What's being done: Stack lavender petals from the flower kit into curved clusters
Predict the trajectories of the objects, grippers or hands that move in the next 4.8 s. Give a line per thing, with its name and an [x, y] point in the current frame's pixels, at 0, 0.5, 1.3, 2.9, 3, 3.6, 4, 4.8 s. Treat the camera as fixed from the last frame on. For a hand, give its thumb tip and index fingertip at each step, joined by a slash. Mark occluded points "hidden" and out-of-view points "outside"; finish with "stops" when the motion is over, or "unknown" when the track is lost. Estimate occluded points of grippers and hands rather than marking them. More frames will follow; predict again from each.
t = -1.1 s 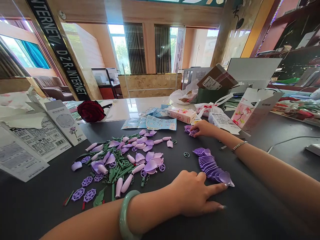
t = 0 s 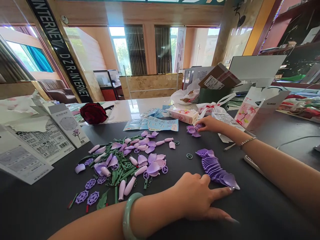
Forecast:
cluster of small lavender petals: [194, 131] [193, 131] [195, 131] [193, 131] [193, 131] [191, 130] [191, 129] [187, 130]
left hand: [241, 225]/[232, 189] [241, 223]/[230, 190] [236, 224]/[231, 190] [236, 225]/[231, 191] [236, 223]/[231, 191] stops
right hand: [197, 132]/[194, 130] [199, 136]/[192, 133] [201, 137]/[191, 130] [192, 134]/[191, 132] [193, 133]/[193, 131] [188, 131]/[187, 129] [193, 132]/[187, 129] [187, 135]/[183, 131]

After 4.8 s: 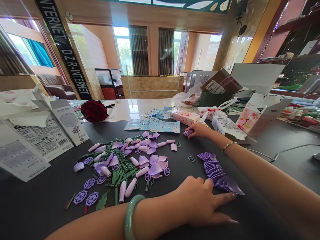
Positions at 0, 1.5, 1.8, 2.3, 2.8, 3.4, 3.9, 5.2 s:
cluster of small lavender petals: [189, 132] [191, 129] [194, 126] [193, 127] [192, 128] [191, 132] [194, 137] [194, 135]
right hand: [188, 138]/[185, 133] [189, 132]/[189, 129] [192, 129]/[193, 127] [191, 128]/[191, 126] [189, 130]/[189, 128] [193, 135]/[186, 133] [193, 141]/[193, 139] [189, 137]/[188, 133]

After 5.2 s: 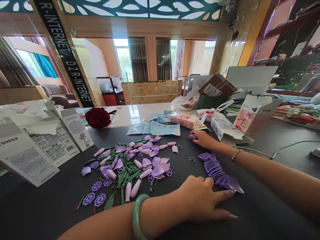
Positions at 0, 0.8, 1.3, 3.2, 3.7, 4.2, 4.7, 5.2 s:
small pale lavender petal: [174, 149] [174, 149] [174, 149] [174, 149] [174, 149] [176, 149] [199, 133] [198, 136]
left hand: [241, 224]/[233, 192] [240, 223]/[233, 193] [241, 224]/[233, 192] [241, 231]/[245, 206] [239, 229]/[244, 204] [238, 227]/[239, 200] [238, 224]/[238, 199] [239, 221]/[237, 199]
right hand: [189, 139]/[188, 135] [189, 144]/[186, 136] [192, 147]/[187, 134] [245, 183]/[242, 189] [213, 161]/[209, 163] [175, 151]/[173, 153] [199, 130]/[198, 132] [198, 137]/[196, 137]

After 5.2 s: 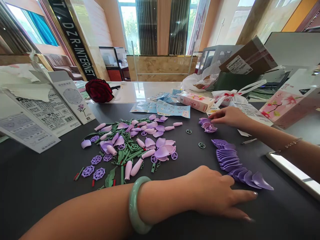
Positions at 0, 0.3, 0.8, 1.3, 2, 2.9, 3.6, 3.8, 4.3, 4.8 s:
small lavender petal: [163, 119] [163, 119] [164, 117] [163, 113] [207, 122] hidden hidden hidden hidden hidden
nested lavender petals: [170, 143] [170, 143] [170, 143] [170, 143] [170, 143] [170, 143] [169, 139] [169, 137] [166, 134] [160, 143]
left hand: [259, 223]/[254, 195] [260, 227]/[252, 197] [258, 231]/[255, 197] [258, 228]/[254, 196] [259, 228]/[250, 197] [262, 228]/[265, 200] [258, 230]/[263, 199] [258, 230]/[262, 199] [259, 230]/[261, 198] [261, 229]/[257, 196]
right hand: [211, 121]/[209, 121] [183, 118]/[179, 117] [165, 119]/[162, 121] [164, 119]/[164, 118] [214, 132]/[205, 121] [175, 128]/[172, 126] [166, 137]/[162, 137] [177, 134]/[164, 140] [168, 136]/[167, 139] [169, 138]/[157, 146]

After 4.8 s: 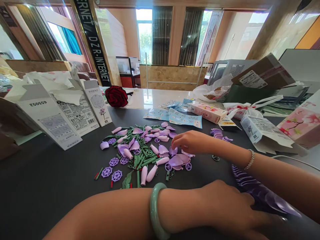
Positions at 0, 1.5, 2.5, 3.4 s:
nested lavender petals: [174, 150] [194, 143] [197, 142] [226, 137]
left hand: outside/[283, 220] outside/[276, 218] outside/[272, 216] outside/[271, 216]
right hand: [184, 147]/[172, 153] [196, 147]/[197, 145] [202, 145]/[193, 143] [234, 138]/[224, 136]

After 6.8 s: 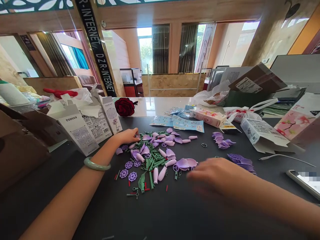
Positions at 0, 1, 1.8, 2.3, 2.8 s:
large lavender petal: [137, 136] [136, 129] [194, 153] [207, 172] [206, 178]
left hand: [139, 140]/[139, 136] [140, 128]/[137, 128] [200, 155]/[197, 154] [214, 171]/[209, 175] [216, 171]/[208, 178]

